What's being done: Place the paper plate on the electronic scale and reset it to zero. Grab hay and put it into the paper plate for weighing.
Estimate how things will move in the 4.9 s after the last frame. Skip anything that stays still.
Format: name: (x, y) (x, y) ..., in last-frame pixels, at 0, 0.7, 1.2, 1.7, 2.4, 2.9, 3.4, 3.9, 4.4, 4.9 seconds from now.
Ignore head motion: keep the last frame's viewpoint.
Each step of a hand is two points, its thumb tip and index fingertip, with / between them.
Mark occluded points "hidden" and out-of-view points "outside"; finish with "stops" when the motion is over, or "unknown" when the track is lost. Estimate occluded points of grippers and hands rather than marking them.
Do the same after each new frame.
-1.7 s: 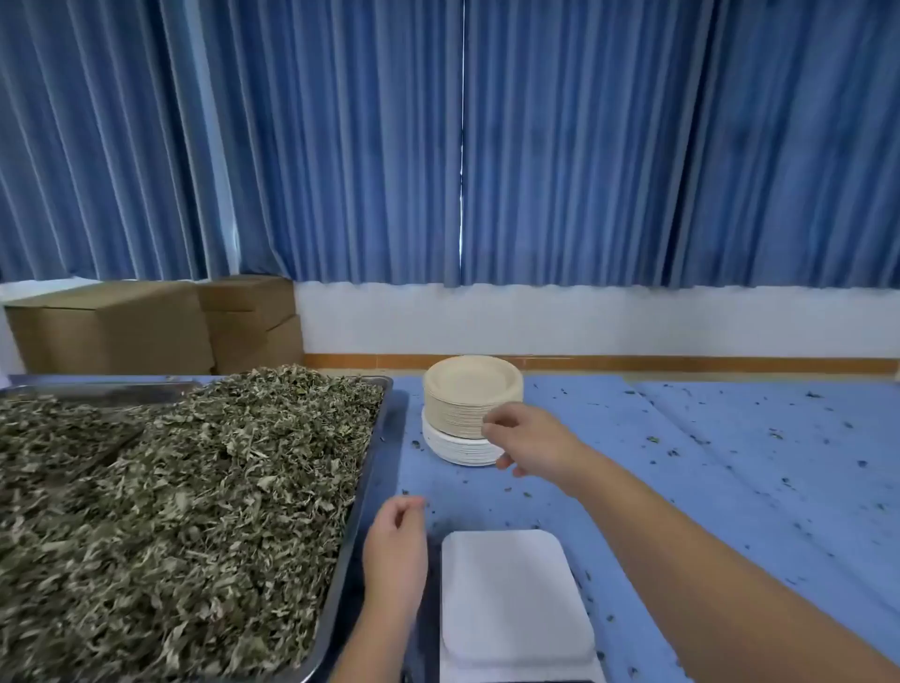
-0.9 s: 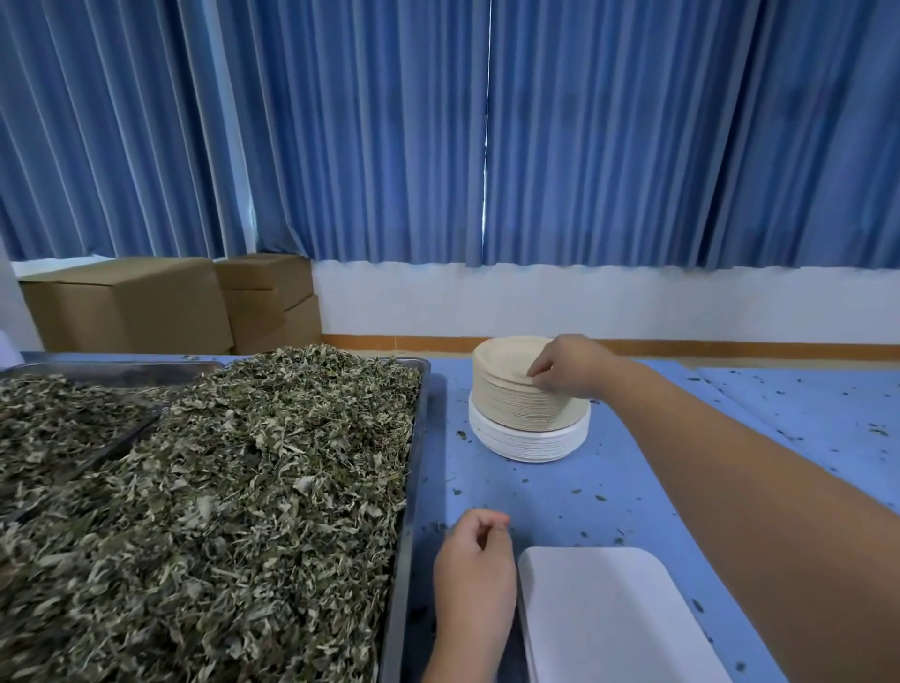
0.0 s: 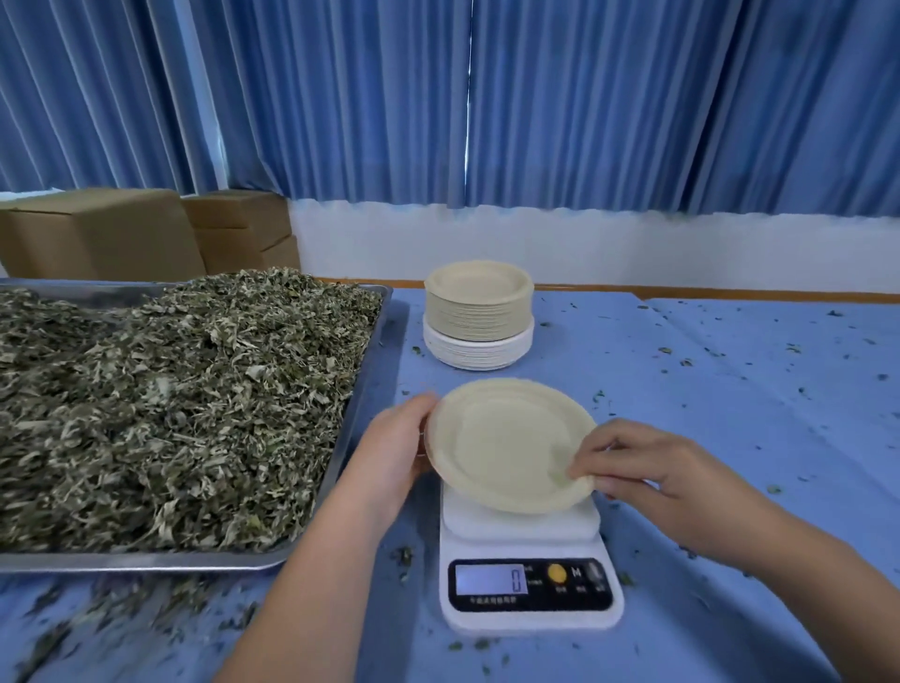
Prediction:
beige paper plate: (512, 444) (520, 469) stops
left hand: (434, 396)/(461, 409) (408, 400)/(428, 417) (421, 413)/(432, 422) (420, 414)/(435, 418) (440, 413)/(443, 428) (425, 398)/(446, 411) (342, 408)/(337, 406) (323, 446)/(296, 483) (343, 461)/(300, 491) (347, 465)/(294, 503)
right hand: (594, 481)/(565, 481) (654, 496)/(667, 529) (582, 564)/(632, 611) (586, 568)/(631, 625) (605, 413)/(603, 442) (595, 417)/(582, 449) (606, 412)/(588, 441) (606, 416)/(588, 446) stops

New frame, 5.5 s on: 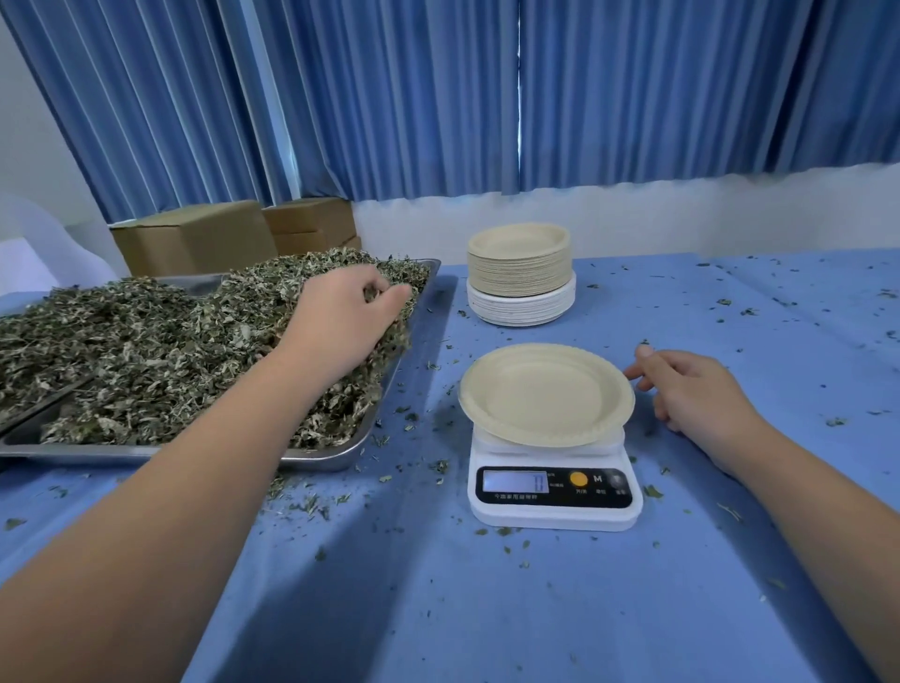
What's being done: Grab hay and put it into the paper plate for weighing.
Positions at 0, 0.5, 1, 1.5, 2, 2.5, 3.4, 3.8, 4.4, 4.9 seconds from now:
handful of dried green hay: (382, 301) (559, 370) (541, 394) (541, 394) (541, 394) (541, 394) (541, 394) (541, 394) hidden hidden
handful of dried green hay: hidden hidden hidden hidden hidden (331, 380) (452, 271) (568, 350) (548, 377) (548, 377)
left hand: (406, 280)/(389, 310) (589, 331)/(570, 350) (452, 347)/(450, 335) (356, 382)/(358, 376) (392, 403)/(357, 421) (357, 361)/(333, 405) (474, 237)/(455, 286) (594, 292)/(576, 328) (447, 343)/(459, 352) (450, 347)/(456, 361)
right hand: (639, 344)/(623, 378) (638, 343)/(621, 377) (637, 343)/(623, 379) (639, 345)/(624, 379) (639, 345)/(625, 381) (640, 357)/(626, 379) (632, 361)/(619, 384) (627, 364)/(633, 390) (633, 361)/(622, 379) (639, 361)/(622, 372)

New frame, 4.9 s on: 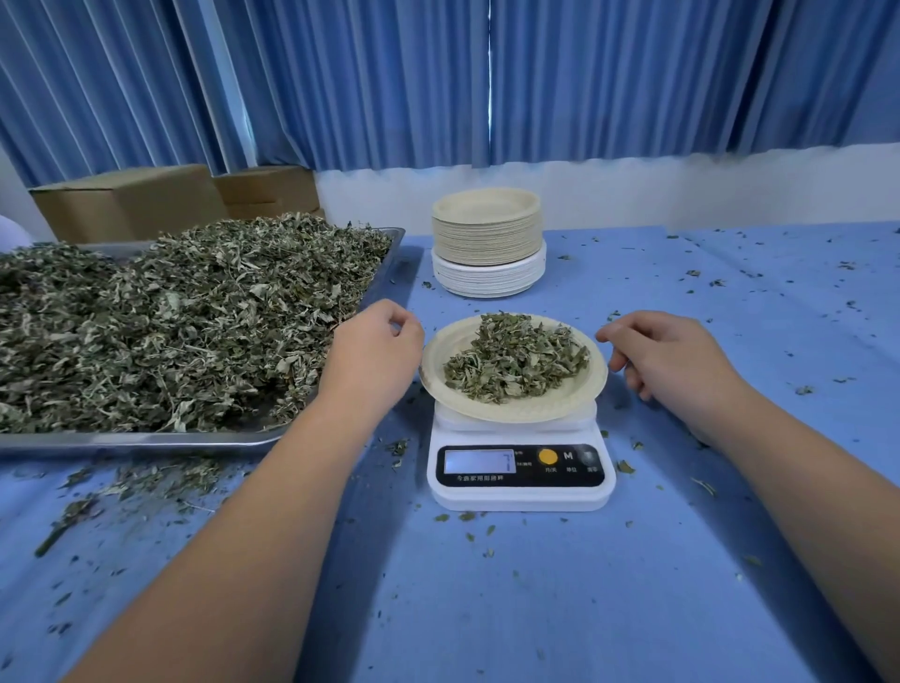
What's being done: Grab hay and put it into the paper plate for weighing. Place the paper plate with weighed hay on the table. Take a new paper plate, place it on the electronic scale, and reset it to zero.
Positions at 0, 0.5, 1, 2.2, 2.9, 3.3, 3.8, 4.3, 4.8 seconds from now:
beige paper plate: (513, 368) (509, 368) (563, 329) (615, 161) (593, 229) stops
handful of dried green hay: (517, 348) (513, 349) (567, 312) (619, 155) (596, 225) stops
left hand: (410, 317)/(417, 332) (438, 321)/(431, 360) (460, 313)/(461, 308) (585, 139)/(571, 161) (559, 151)/(564, 153) (541, 120)/(552, 122) (525, 116)/(541, 115) (458, 245)/(477, 245) (405, 337)/(421, 332)
right hand: (613, 330)/(595, 342) (593, 332)/(582, 357) (652, 320)/(632, 321) (660, 168)/(660, 161) (615, 239)/(615, 239) (601, 217)/(605, 215) (585, 245)/(583, 245) (597, 250)/(594, 255) (527, 232)/(523, 244)

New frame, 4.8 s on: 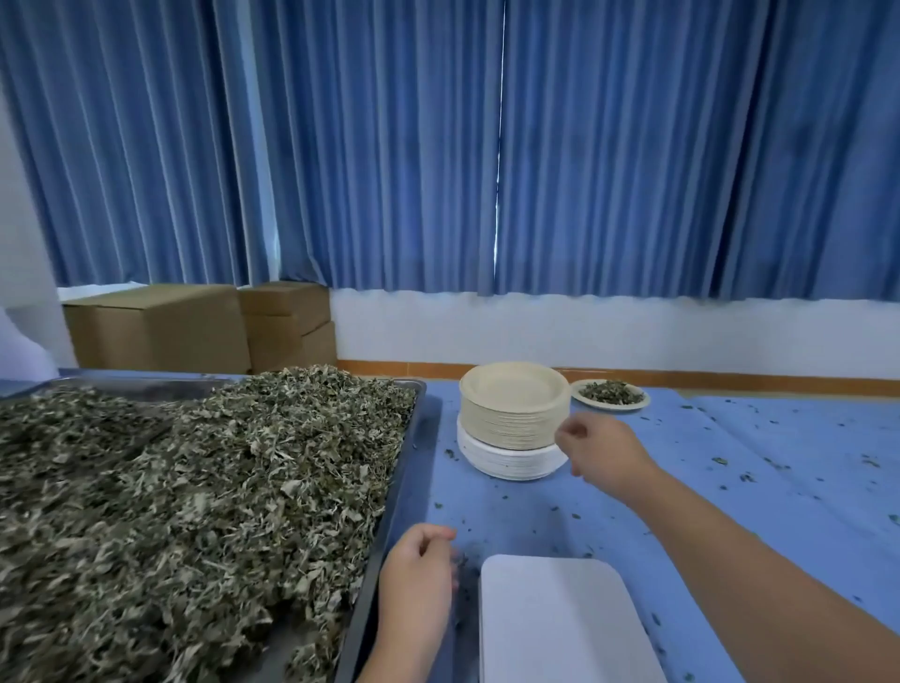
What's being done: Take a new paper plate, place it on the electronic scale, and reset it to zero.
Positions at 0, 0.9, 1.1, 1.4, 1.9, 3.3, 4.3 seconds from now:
beige paper plate: (515, 387) (505, 386) (506, 381) (500, 361) (522, 466) (574, 624) (574, 624)
left hand: (437, 543)/(456, 541) (459, 536)/(473, 538) (459, 537)/(474, 539) (462, 537)/(475, 540) (438, 516)/(460, 503) (428, 542)/(451, 542) (382, 573)/(361, 576)
right hand: (565, 435)/(560, 447) (517, 401)/(522, 416) (509, 384)/(511, 396) (508, 378)/(507, 388) (562, 518)/(552, 527) (680, 606)/(684, 643) (687, 621)/(672, 650)

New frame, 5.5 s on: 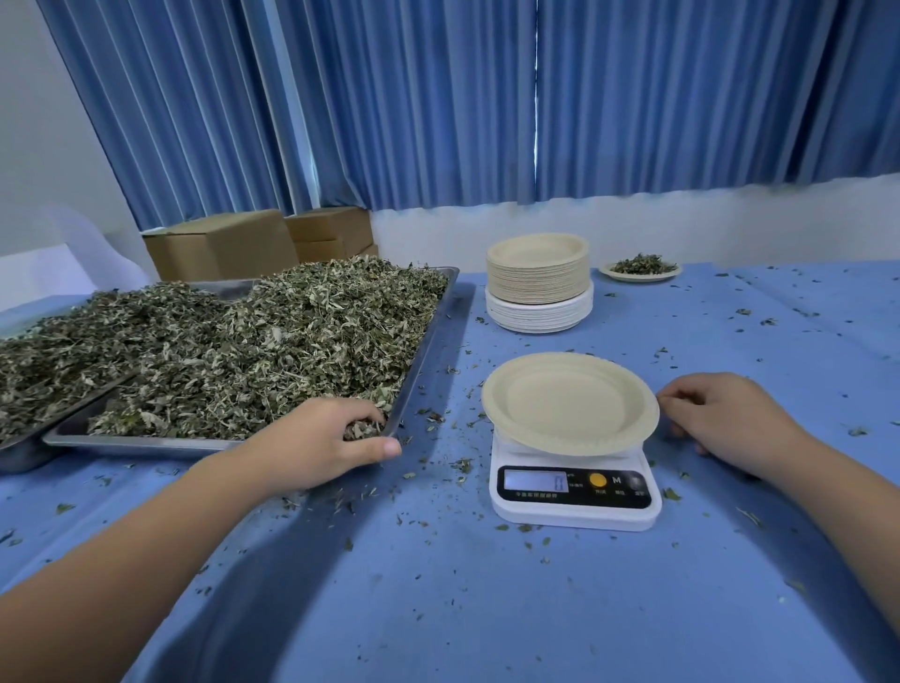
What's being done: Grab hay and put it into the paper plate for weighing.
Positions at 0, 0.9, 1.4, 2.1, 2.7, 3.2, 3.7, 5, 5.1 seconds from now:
handful of dried green hay: (364, 427) (368, 321) (569, 346) (564, 401) stops
handful of dried green hay: hidden hidden hidden hidden hidden (367, 403) (369, 369) (571, 372) (571, 387)
left hand: (398, 445)/(388, 425) (395, 316)/(390, 319) (601, 338)/(579, 340) (423, 362)/(408, 381) (424, 410)/(380, 441) (403, 395)/(376, 422) (385, 348)/(370, 374) (587, 308)/(566, 293) (581, 305)/(564, 296)

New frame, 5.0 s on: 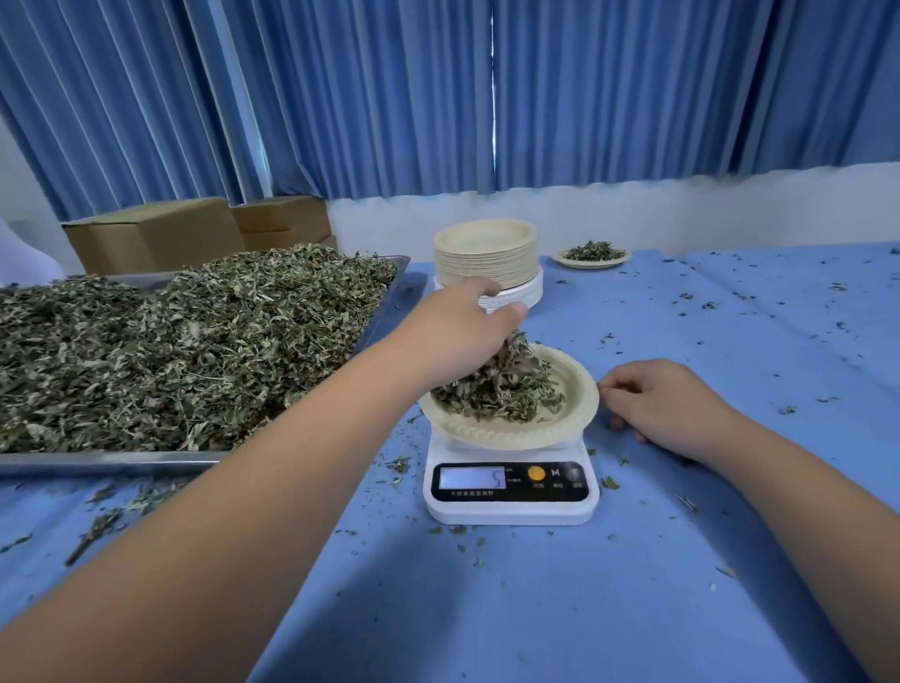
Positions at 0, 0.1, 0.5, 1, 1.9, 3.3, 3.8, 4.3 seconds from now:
beige paper plate: (509, 396) (509, 396) (509, 396) (509, 396) (509, 396) (509, 396) (509, 396) (519, 377)
left hand: (523, 293)/(505, 278) (517, 290)/(502, 282) (488, 347)/(502, 330) (453, 309)/(469, 320) (529, 355)/(532, 341) (400, 300)/(418, 307) (415, 342)/(417, 361) (430, 353)/(443, 342)
right hand: (605, 390)/(593, 409) (603, 388)/(593, 409) (602, 387)/(593, 408) (602, 387)/(594, 407) (604, 389)/(596, 409) (603, 389)/(593, 408) (600, 368)/(589, 384) (591, 370)/(581, 370)

